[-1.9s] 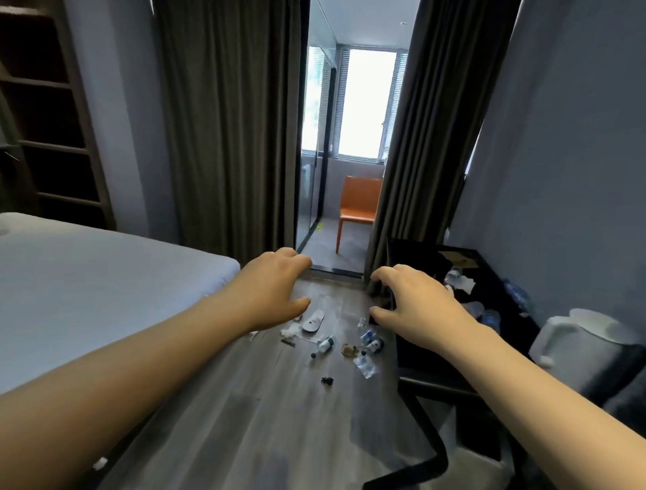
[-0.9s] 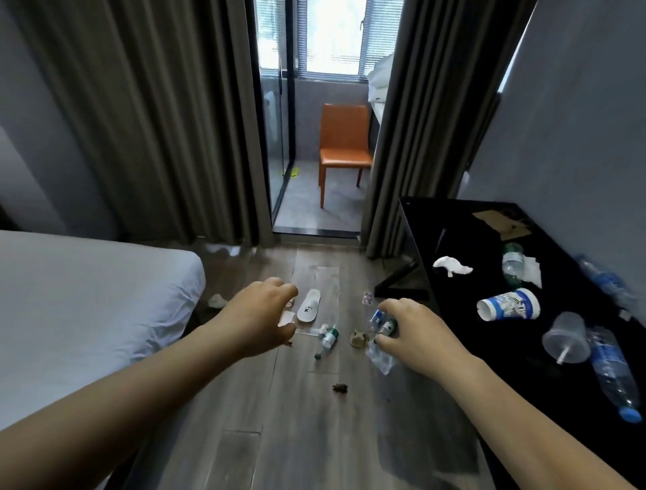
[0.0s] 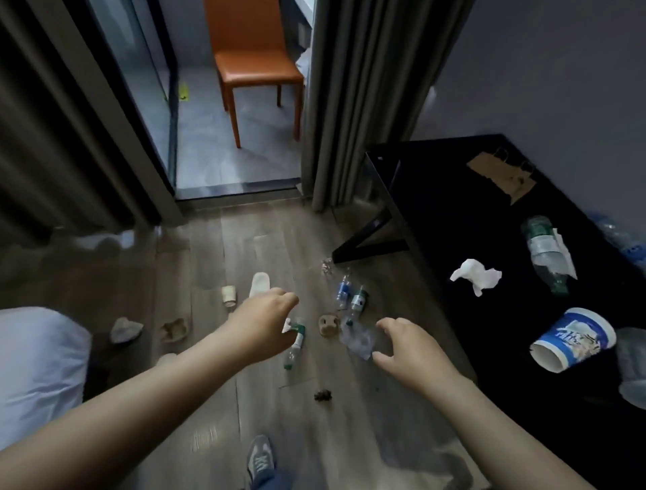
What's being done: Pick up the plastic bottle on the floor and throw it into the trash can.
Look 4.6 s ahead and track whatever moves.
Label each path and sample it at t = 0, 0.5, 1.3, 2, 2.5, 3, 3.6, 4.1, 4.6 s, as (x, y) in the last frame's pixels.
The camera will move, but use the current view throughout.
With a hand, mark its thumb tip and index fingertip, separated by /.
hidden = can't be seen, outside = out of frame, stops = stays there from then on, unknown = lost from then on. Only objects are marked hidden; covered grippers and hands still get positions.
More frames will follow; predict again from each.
clear bottle with green label: (295, 346) (295, 346) (295, 346) (295, 346) (296, 342) (296, 343) (297, 342) (300, 338) (308, 306)
clear bottle with green label: (357, 304) (357, 304) (357, 304) (357, 304) (355, 300) (355, 302) (358, 298) (357, 305) (347, 291)
left hand: (295, 323)/(292, 309) (310, 309)/(305, 300) (314, 336)/(312, 328) (308, 344)/(305, 324) (307, 346)/(305, 324) (306, 350)/(304, 325) (305, 346)/(306, 324) (308, 342)/(297, 315) (315, 307)/(305, 286)
right hand: (372, 350)/(377, 329) (357, 317)/(362, 308) (336, 331)/(339, 323) (344, 328)/(349, 313) (350, 325)/(351, 317) (348, 323)/(359, 315) (350, 313)/(362, 302) (349, 321)/(363, 312) (339, 305)/(352, 297)

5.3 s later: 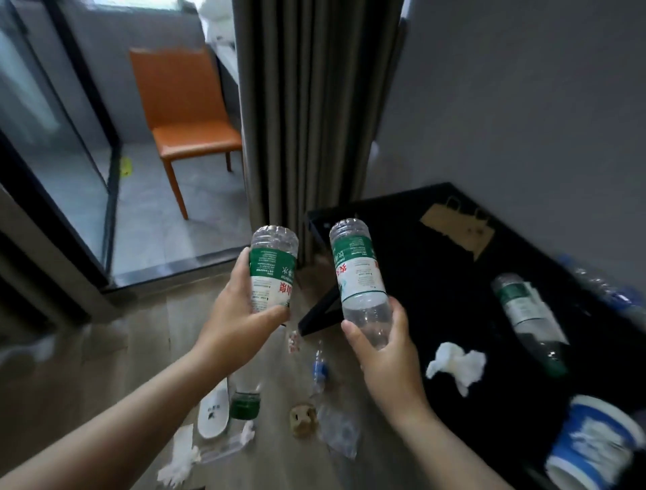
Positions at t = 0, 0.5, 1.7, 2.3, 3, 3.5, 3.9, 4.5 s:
clear bottle with green label: (360, 281) outside hidden hidden hidden hidden hidden hidden

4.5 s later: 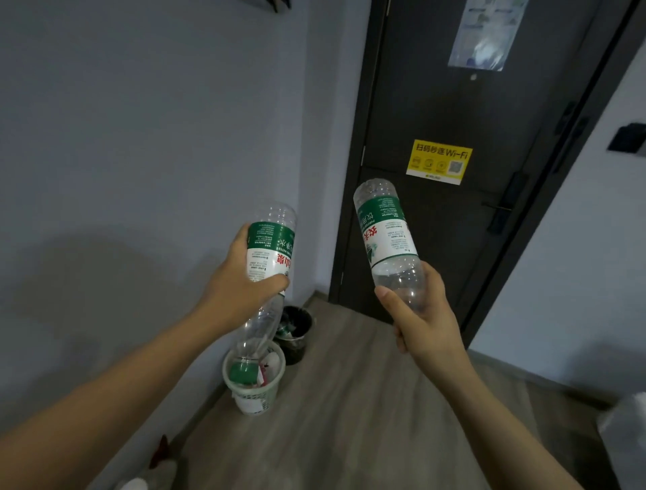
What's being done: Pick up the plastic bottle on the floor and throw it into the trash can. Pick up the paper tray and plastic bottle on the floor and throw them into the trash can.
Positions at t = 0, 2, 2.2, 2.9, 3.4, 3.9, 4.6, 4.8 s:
clear bottle with green label: (264, 283) (278, 330) (282, 345) (280, 336) stops
clear bottle with green label: (390, 245) (313, 291) (313, 303) (309, 313) (296, 312) stops
left hand: (285, 278)/(264, 222) (293, 287)/(281, 294) (293, 303)/(279, 310) (287, 311)/(282, 314) (276, 313)/(272, 314) (270, 287)/(265, 287) (274, 216)/(267, 215) (264, 197)/(255, 195)
right hand: (380, 289)/(406, 257) (312, 284)/(318, 284) (313, 296)/(318, 296) (310, 305)/(313, 304) (298, 300)/(298, 298) (292, 279)/(292, 278) (290, 205)/(285, 204) (280, 186)/(274, 184)

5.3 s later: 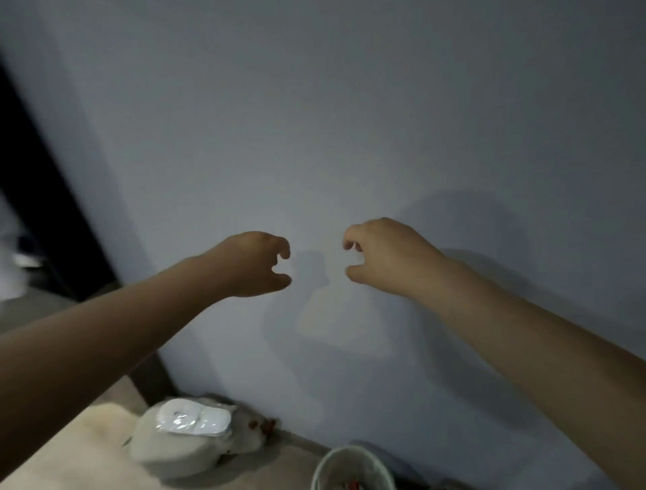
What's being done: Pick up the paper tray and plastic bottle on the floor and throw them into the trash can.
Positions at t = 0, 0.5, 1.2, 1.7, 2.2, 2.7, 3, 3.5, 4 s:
left hand: (293, 275)/(291, 253) outside outside outside outside outside outside outside outside
right hand: (346, 262)/(341, 240) outside outside outside outside outside outside outside outside

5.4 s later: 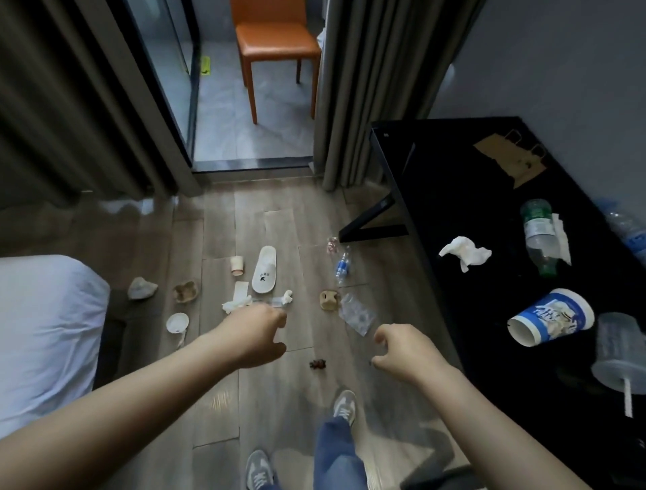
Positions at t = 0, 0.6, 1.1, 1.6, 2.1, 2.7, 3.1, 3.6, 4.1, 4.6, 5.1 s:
clear bottle with blue label: (342, 267) (342, 267) (342, 267) (342, 267) (342, 267) (342, 267) (342, 267) (342, 267) (342, 267) (343, 267) (350, 295)
small dark red figurine: (318, 364) (318, 364) (318, 364) (318, 364) (318, 364) (314, 365) (323, 327) hidden hidden hidden hidden
left hand: (285, 338)/(281, 322) (317, 307)/(313, 299) (310, 334)/(307, 329) (315, 349)/(314, 341) (324, 361)/(325, 347) (318, 364)/(321, 354) (325, 330)/(326, 320) (331, 309)/(334, 289) (318, 307)/(321, 290) stops
right hand: (372, 355)/(373, 339) (369, 301)/(371, 293) (349, 332)/(351, 326) (339, 331)/(340, 324) (346, 330)/(348, 323) (352, 329)/(353, 321) (352, 326)/(357, 310) (348, 328)/(356, 303) (340, 295)/(355, 287) (337, 275)/(349, 270) (345, 309)/(360, 294)

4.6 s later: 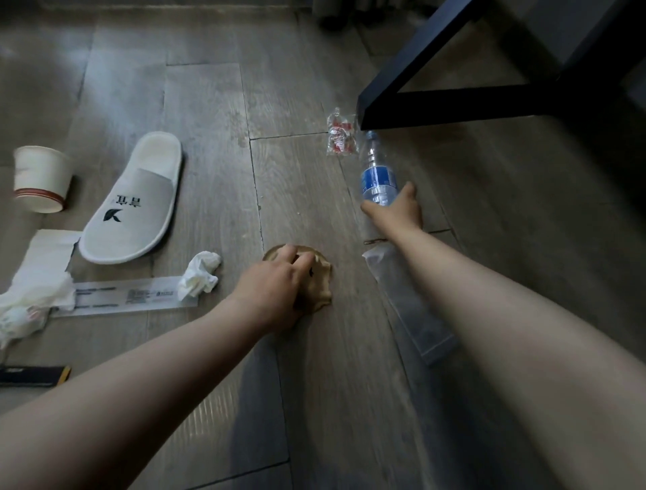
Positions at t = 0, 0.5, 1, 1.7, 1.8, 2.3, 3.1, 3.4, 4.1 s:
clear bottle with blue label: (378, 182) (407, 264) (404, 257) (404, 270) (400, 272) (396, 276) (404, 204) (403, 206) hidden
brown paper cup tray: (304, 278) (304, 278) (303, 279) (295, 288) (291, 293) (292, 295) (282, 226) (229, 242) hidden
clear plastic bag: (407, 301) (407, 301) (406, 297) (408, 318) (406, 322) (400, 328) (392, 267) (384, 270) hidden
small dark red figurine: hidden hidden hidden (268, 336) (262, 342) (264, 344) (242, 278) (168, 274) hidden
left hand: (304, 302)/(311, 251) (303, 305)/(314, 248) (302, 304)/(313, 249) (301, 296)/(291, 262) (298, 299)/(286, 269) (312, 299)/(286, 282) (278, 228)/(248, 223) (225, 239)/(206, 244) unknown
right hand: (364, 203)/(400, 188) (398, 308)/(443, 257) (390, 316)/(448, 246) (401, 324)/(428, 280) (397, 328)/(425, 284) (392, 332)/(420, 286) (390, 274)/(428, 228) (380, 273)/(427, 229) unknown

